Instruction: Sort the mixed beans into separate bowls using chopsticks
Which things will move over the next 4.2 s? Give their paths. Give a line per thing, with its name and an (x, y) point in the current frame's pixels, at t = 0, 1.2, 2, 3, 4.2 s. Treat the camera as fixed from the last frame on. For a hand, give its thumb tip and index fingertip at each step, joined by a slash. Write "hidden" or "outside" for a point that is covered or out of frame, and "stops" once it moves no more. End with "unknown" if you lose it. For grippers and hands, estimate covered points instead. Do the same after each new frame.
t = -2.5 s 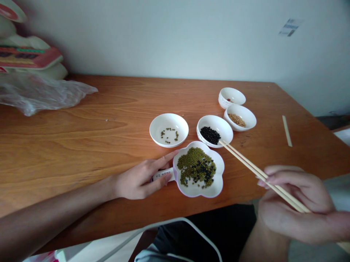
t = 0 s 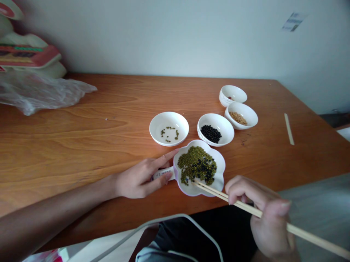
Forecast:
right hand: (292, 213)/(234, 211) (290, 221)/(234, 215) (288, 214)/(232, 210) (288, 210)/(232, 211) unknown

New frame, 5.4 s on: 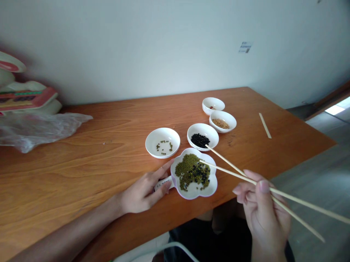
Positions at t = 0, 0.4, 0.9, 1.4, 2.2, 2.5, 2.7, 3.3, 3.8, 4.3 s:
pair of wooden chopsticks: (265, 189) (269, 198) (260, 197) (252, 207) (233, 207) (227, 206) (233, 215) (229, 210) (231, 207) (232, 204)
right hand: (260, 183)/(244, 173) (283, 196)/(260, 189) (277, 197)/(247, 187) (254, 198)/(235, 197) (236, 211)/(227, 217) (238, 214)/(222, 213) (243, 223)/(221, 220) (246, 224)/(219, 216) (262, 220)/(221, 209) (256, 204)/(218, 205)

